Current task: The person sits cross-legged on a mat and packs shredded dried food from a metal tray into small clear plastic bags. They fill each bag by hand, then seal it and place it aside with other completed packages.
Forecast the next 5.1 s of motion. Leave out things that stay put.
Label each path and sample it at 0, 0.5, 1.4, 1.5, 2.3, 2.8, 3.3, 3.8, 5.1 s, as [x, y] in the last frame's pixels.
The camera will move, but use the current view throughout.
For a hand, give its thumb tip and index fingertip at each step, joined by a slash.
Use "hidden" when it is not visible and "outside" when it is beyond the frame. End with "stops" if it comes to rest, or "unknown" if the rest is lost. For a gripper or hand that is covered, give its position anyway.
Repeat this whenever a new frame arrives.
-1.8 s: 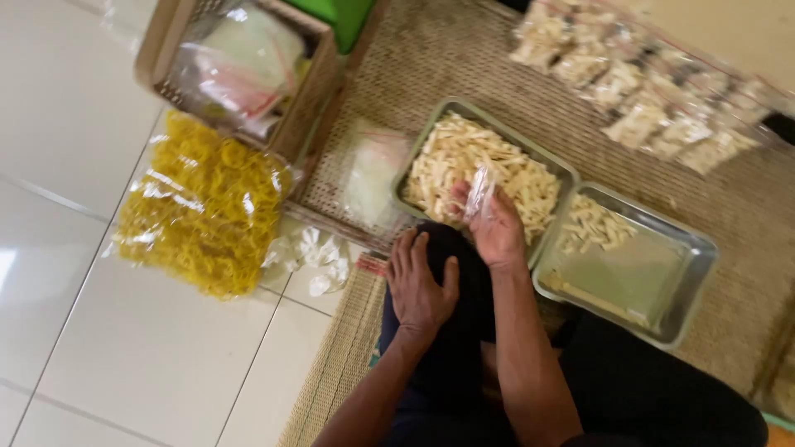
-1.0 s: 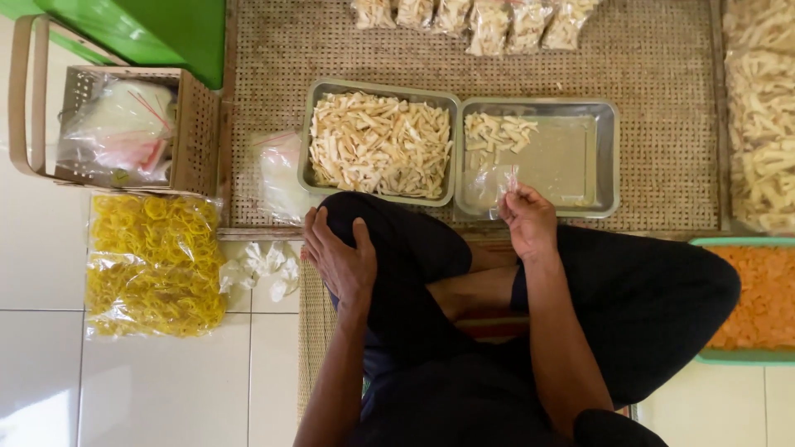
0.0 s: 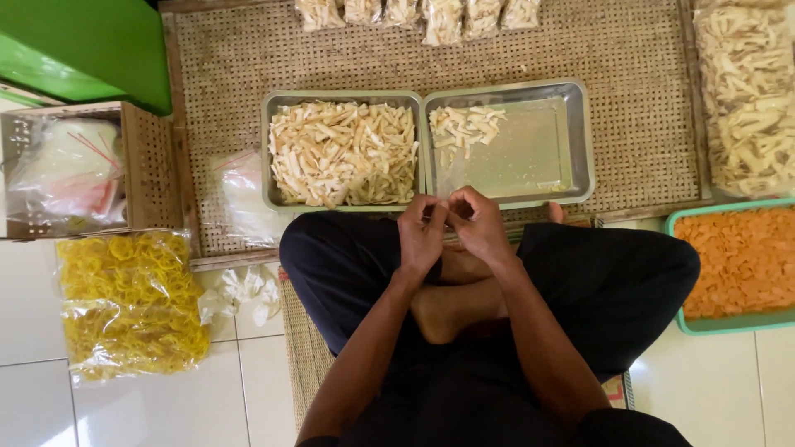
small clear zip bag: [445, 199] [440, 193] [444, 150] [453, 142] [449, 133] [425, 121] [425, 124] [436, 141] [426, 175]
left hand: [436, 198]/[440, 208] [432, 196]/[434, 206] [463, 181]/[433, 111] [476, 173]/[454, 97] [463, 154]/[453, 109] [442, 135]/[423, 96] [442, 140]/[421, 99] [453, 155]/[430, 116] [445, 175]/[417, 150]
right hand: [443, 210]/[447, 207] [441, 208]/[444, 209] [460, 145]/[460, 140] [458, 141]/[460, 136] [460, 124]/[455, 124] [468, 123]/[471, 118] [462, 146]/[462, 146] [456, 121]/[462, 114] [478, 167]/[467, 159]

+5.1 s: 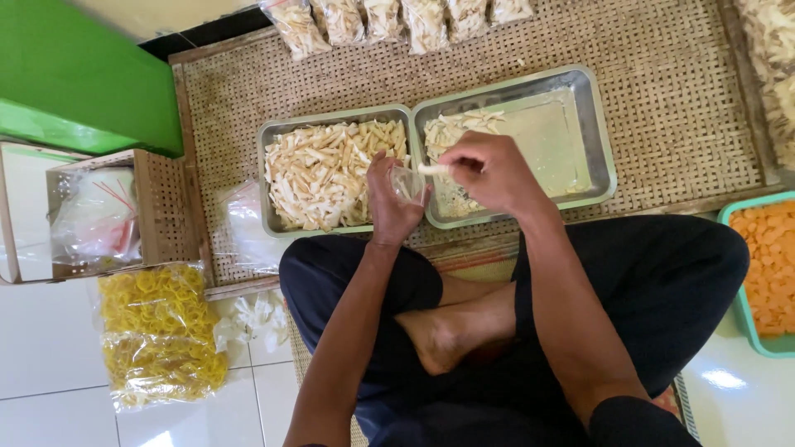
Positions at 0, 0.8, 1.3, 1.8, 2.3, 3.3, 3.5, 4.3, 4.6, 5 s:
small clear zip bag: [409, 185] [398, 187] [408, 168] [420, 140] [415, 120] [431, 125] [418, 116] [408, 113] [419, 119] [414, 114]
pinch of pale dried food strips: hidden hidden [424, 128] [412, 113] hidden hidden hidden hidden hidden hidden
pinch of pale dried food strips: hidden hidden hidden hidden hidden hidden hidden [455, 124] [432, 84] hidden
left hand: [430, 182]/[394, 159] [426, 184]/[386, 159] [433, 169]/[393, 144] [446, 143]/[404, 109] [443, 117]/[401, 87] [445, 127]/[423, 93] [436, 119]/[406, 82] [426, 111]/[394, 82] [434, 120]/[408, 85] [434, 122]/[402, 76]
right hand: [455, 171]/[441, 164] [444, 157]/[449, 155] [435, 135]/[432, 134] [424, 99]/[420, 118] [483, 136]/[486, 130] [446, 99]/[448, 96] [456, 136]/[466, 133] [464, 125]/[462, 127] [441, 91]/[430, 86] [451, 90]/[449, 85]

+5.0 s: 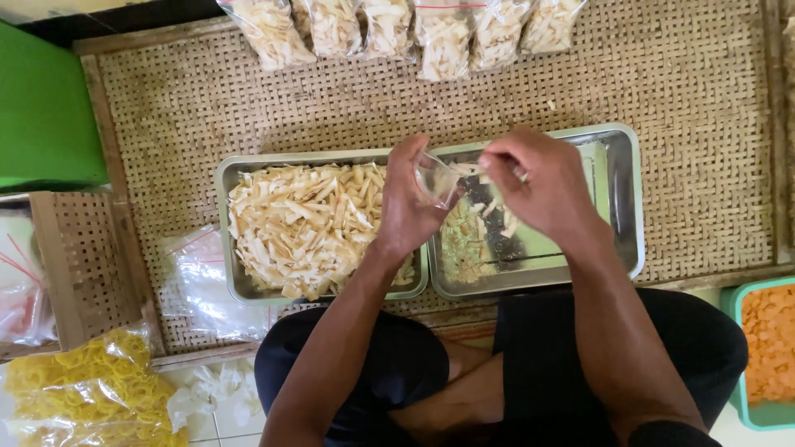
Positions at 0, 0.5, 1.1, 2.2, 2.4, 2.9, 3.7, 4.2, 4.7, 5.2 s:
small clear zip bag: [435, 180] [426, 178] [438, 185] [416, 179] [418, 179] [424, 183] [428, 182] [426, 180] [428, 181] [436, 183]
left hand: [457, 188]/[424, 135] [459, 197]/[425, 150] [455, 193]/[433, 161] [443, 180]/[406, 151] [445, 181]/[411, 154] [441, 185]/[417, 154] [448, 184]/[424, 152] [444, 180]/[418, 150] [442, 180]/[421, 151] [453, 188]/[437, 158]
right hand: [488, 163]/[486, 156] [487, 188]/[492, 174] [460, 194]/[460, 186] [480, 212]/[489, 190] [476, 205]/[477, 188] [478, 200]/[484, 199] [476, 187]/[474, 177] [458, 186]/[459, 180] [476, 188]/[473, 191] [445, 190]/[445, 188]

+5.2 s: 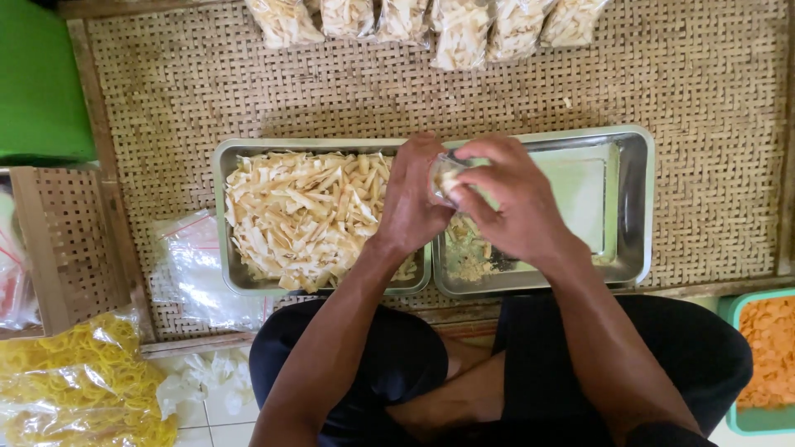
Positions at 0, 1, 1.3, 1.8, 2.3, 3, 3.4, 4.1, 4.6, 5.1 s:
small clear zip bag: [445, 179] [432, 172] [436, 174] [434, 172] [446, 176] [430, 172] [428, 169] [431, 170] [436, 168] [457, 183]
left hand: [462, 185]/[448, 153] [448, 171]/[426, 143] [451, 172]/[429, 146] [446, 172]/[428, 145] [455, 177]/[443, 146] [443, 173]/[424, 140] [443, 168]/[421, 141] [444, 168]/[425, 142] [444, 173]/[431, 143] [466, 192]/[461, 164]
right hand: [457, 189]/[458, 187] [466, 192]/[467, 189] [456, 195]/[457, 183] [472, 185]/[468, 187] [479, 174]/[475, 170] [475, 200]/[477, 176] [484, 189]/[484, 191] [463, 196]/[474, 184] [482, 194]/[485, 195] [457, 201]/[466, 198]

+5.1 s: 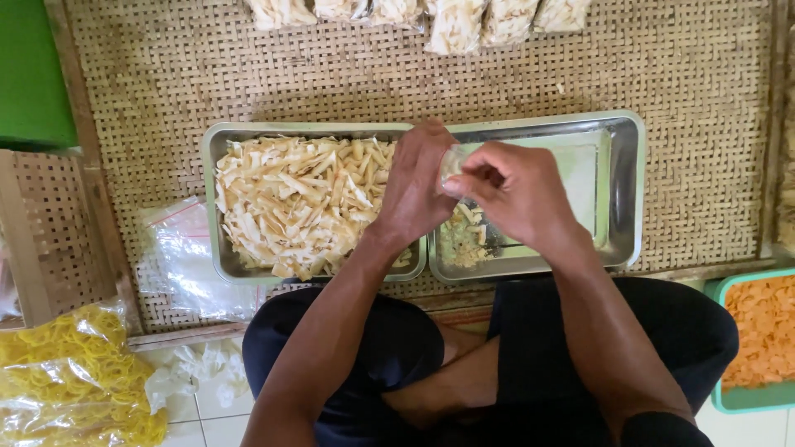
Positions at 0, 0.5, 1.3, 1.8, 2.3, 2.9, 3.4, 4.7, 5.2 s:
small clear zip bag: [452, 168] [432, 156] [431, 206] [442, 232] [442, 231] [420, 219] [404, 209] [417, 214] [411, 213]
pinch of pale dried food strips: hidden hidden hidden [462, 258] [444, 254] hidden hidden hidden hidden
left hand: [461, 177]/[456, 147] [442, 160]/[427, 129] [448, 210]/[424, 184] [458, 237]/[437, 212] [463, 238]/[439, 209] [444, 223]/[412, 201] [430, 208]/[396, 189] [440, 221]/[407, 195] [435, 219]/[401, 192]
right hand: [454, 182]/[463, 179] [451, 211]/[483, 181] [484, 193]/[484, 193] [478, 266]/[476, 263] [442, 249]/[446, 241] [461, 233]/[471, 183] [459, 173]/[460, 163] [484, 204]/[491, 192] [446, 219]/[469, 184]

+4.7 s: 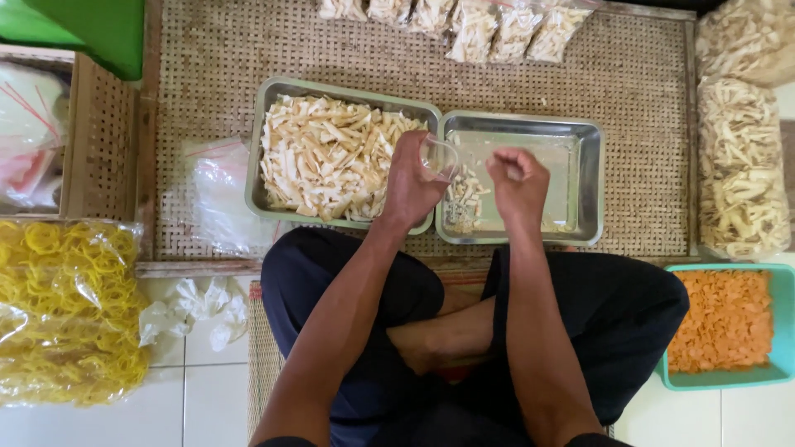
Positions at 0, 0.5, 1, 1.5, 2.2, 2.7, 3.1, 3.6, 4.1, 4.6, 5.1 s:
pinch of pale dried food strips: hidden hidden hidden hidden hidden hidden hidden hidden hidden [472, 178] [469, 142]
right hand: [490, 162]/[496, 154] [448, 194]/[469, 168] [467, 184]/[468, 182] [458, 190]/[464, 192] [487, 143]/[495, 138] [463, 161]/[462, 149] [449, 184]/[456, 143] [455, 169]/[457, 171] [453, 183]/[463, 176] [464, 179]/[471, 172] [460, 152]/[467, 146]

